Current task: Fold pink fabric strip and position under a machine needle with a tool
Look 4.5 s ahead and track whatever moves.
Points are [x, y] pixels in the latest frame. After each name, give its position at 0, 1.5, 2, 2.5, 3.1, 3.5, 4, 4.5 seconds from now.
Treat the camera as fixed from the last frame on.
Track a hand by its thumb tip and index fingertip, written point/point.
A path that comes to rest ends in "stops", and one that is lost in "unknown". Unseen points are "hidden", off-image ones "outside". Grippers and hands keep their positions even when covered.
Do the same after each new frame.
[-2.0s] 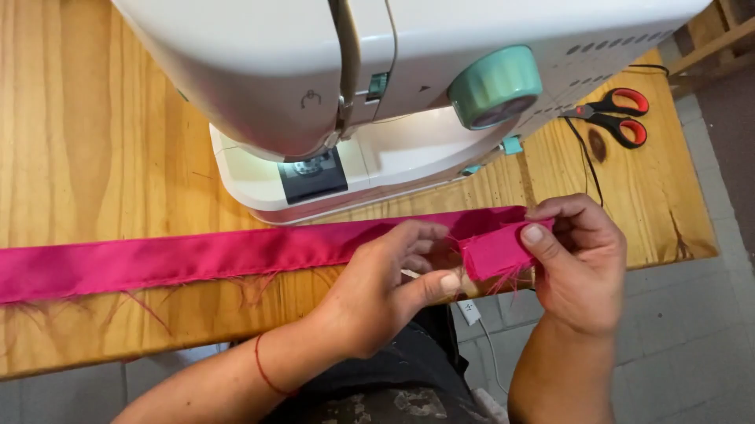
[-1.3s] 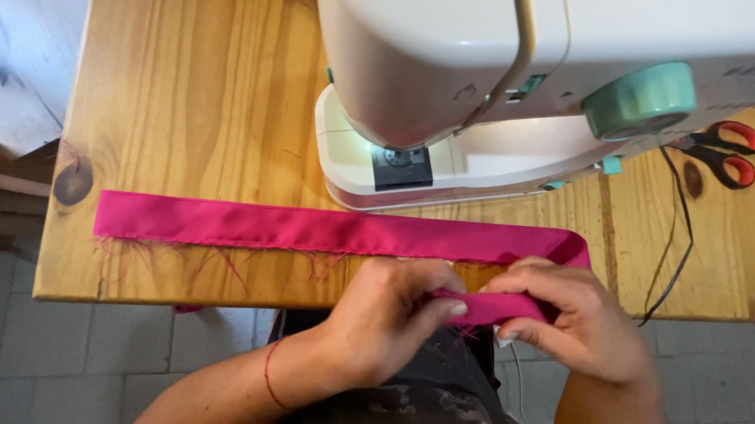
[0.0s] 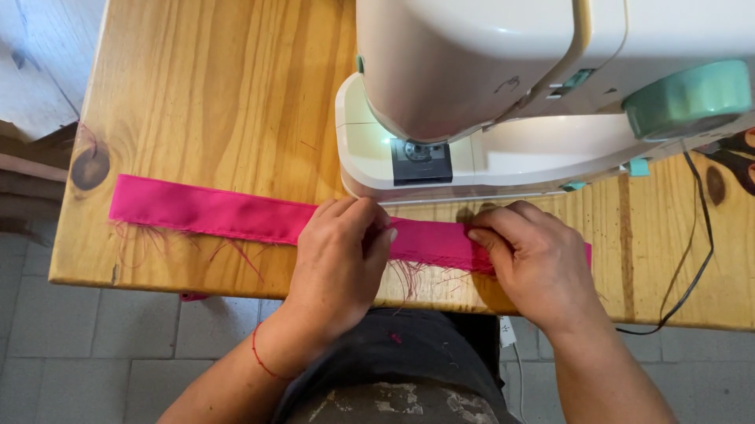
left hand: [385, 232]/[374, 240] [377, 251]/[377, 247] [381, 238]/[380, 235] [378, 236]/[375, 227] [373, 243]/[370, 224] [375, 242]/[372, 230] [375, 240]/[372, 231] [376, 238]/[375, 225]
right hand: [478, 230]/[473, 224] [474, 257]/[473, 246] [476, 246]/[474, 234] [475, 248]/[474, 234] [476, 246]/[473, 233] [474, 245]/[473, 234] [487, 246]/[483, 231] [532, 252]/[548, 235]

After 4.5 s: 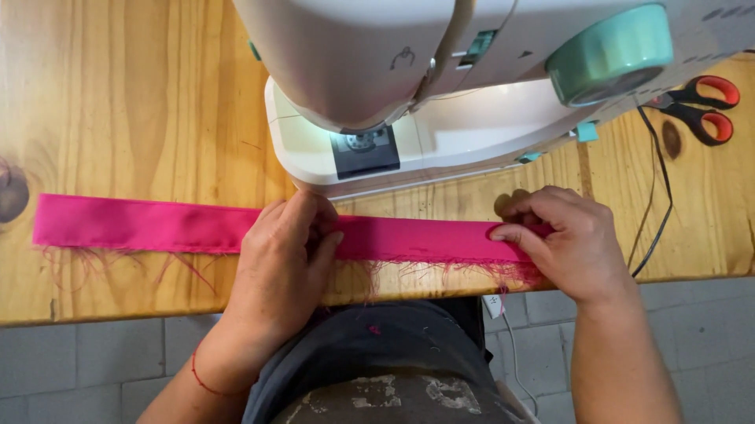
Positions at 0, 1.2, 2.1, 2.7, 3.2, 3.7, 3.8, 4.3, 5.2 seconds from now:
pink fabric strip: [377, 239] [448, 188] [460, 186] [455, 190] [462, 198] [443, 210] [444, 211] [444, 290] [418, 260]
left hand: [330, 240]/[325, 228] [300, 147]/[260, 59] [339, 70]/[354, 56] [321, 43]/[303, 37] [283, 23]/[302, 30] [424, 255]/[417, 160] [423, 250]/[414, 158] [430, 299]/[422, 283] [402, 249]/[440, 230]
right hand: [491, 234]/[505, 215] [558, 166]/[588, 149] [546, 197]/[593, 144] [485, 293]/[445, 268] [457, 309]/[432, 276] [483, 229]/[499, 212] [485, 230]/[500, 213] [488, 295]/[486, 290] [462, 234]/[441, 188]

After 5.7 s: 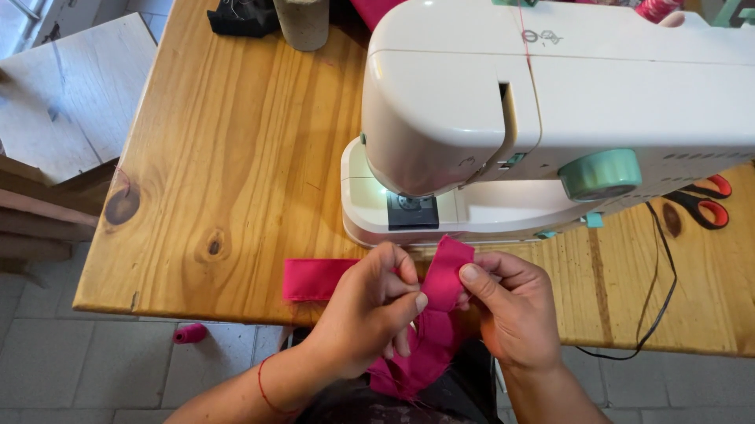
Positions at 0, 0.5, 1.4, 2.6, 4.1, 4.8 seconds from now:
pink fabric strip: [433, 324] [432, 325] [426, 312] [427, 281] [432, 292] [433, 297]
left hand: [423, 298]/[408, 288] [418, 293]/[409, 283] [341, 206]/[338, 212] [401, 263]/[428, 256] [403, 286]/[414, 280] [402, 269]/[399, 276]
right hand: [466, 270]/[470, 265] [467, 270]/[472, 266] [464, 351]/[460, 381] [440, 291]/[452, 268] [441, 296]/[452, 270] [441, 290]/[442, 289]

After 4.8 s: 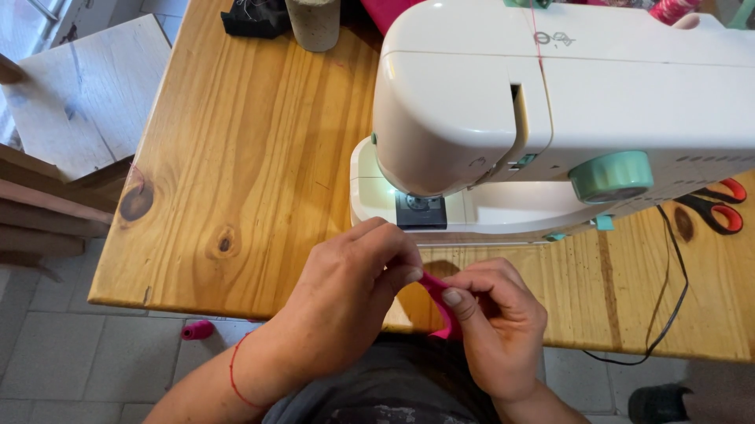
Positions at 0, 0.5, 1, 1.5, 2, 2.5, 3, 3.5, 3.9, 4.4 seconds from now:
pink fabric strip: [439, 294] [419, 289] [421, 274] [420, 272] [420, 272] [409, 276] [403, 268] [395, 268] [387, 269] [393, 273]
left hand: [408, 266]/[405, 272] [409, 245]/[403, 255] [390, 217]/[381, 227] [383, 228]/[380, 240] [383, 229]/[379, 239] [392, 219]/[381, 228] [392, 198]/[378, 199] [392, 194]/[376, 196] [403, 187]/[377, 167] [403, 183]/[385, 149]
right hand: [446, 288]/[447, 287] [429, 291]/[431, 291] [451, 283]/[452, 274] [440, 287]/[443, 271] [438, 287]/[443, 280] [428, 294]/[432, 298] [422, 292]/[431, 275] [407, 301]/[400, 285] [409, 310]/[385, 292] [413, 331]/[393, 296]

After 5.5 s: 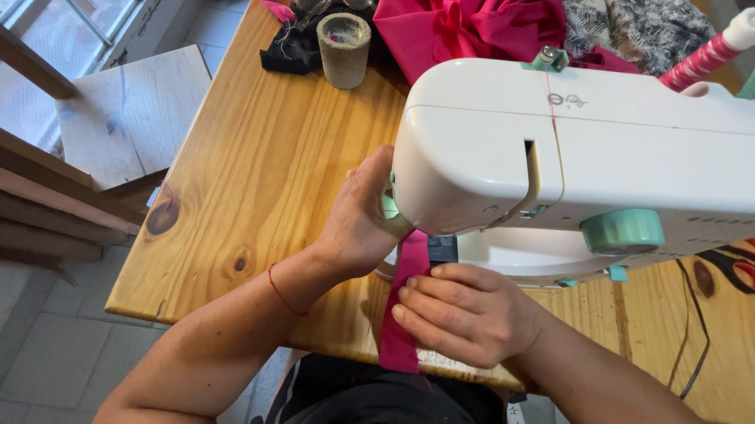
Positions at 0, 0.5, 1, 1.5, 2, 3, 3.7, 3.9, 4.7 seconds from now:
pink fabric strip: [401, 292] [412, 311] [406, 317] [405, 317] [413, 313] [421, 329] [424, 329] stops
left hand: [417, 215]/[399, 189] [414, 221]/[401, 196] [415, 226]/[402, 199] [417, 228]/[404, 199] [420, 223]/[400, 197] [432, 259]/[403, 262] [442, 295]/[433, 267] [437, 279]/[432, 274] [439, 280]/[442, 286]
right hand: [414, 319]/[399, 311] [440, 294]/[424, 280] [433, 303]/[413, 293] [426, 299]/[419, 296] [436, 308]/[432, 303] [421, 303]/[432, 278] [440, 292]/[434, 281] [435, 293]/[429, 282] [445, 289]/[454, 295]

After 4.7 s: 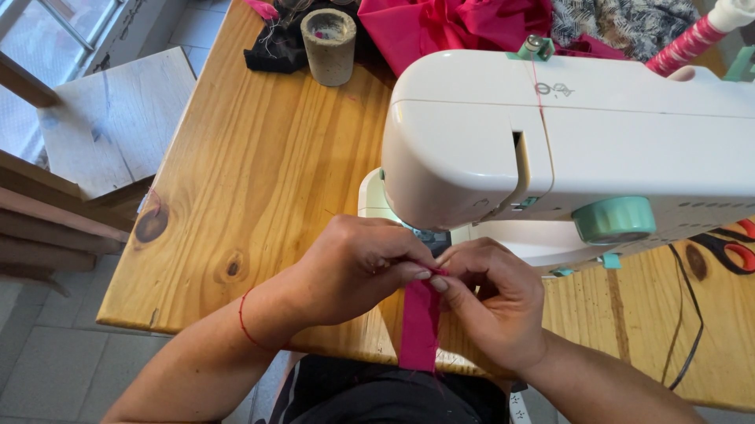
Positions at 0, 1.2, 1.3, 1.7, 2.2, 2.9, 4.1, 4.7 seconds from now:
pink fabric strip: [420, 319] [418, 320] [419, 320] [418, 320] [434, 311] [436, 319] stops
left hand: [428, 267]/[431, 273] [426, 271]/[421, 271] [427, 270]/[422, 270] [427, 264]/[422, 272] [431, 298]/[404, 301] [436, 288]/[422, 301] [437, 296]/[411, 302] [439, 296]/[431, 303]
right hand: [435, 276]/[445, 282] [443, 274]/[442, 274] [444, 273]/[443, 272] [438, 271]/[439, 264] [455, 270]/[460, 254] [453, 282]/[448, 274] [493, 271]/[467, 247] [449, 269]/[451, 281]

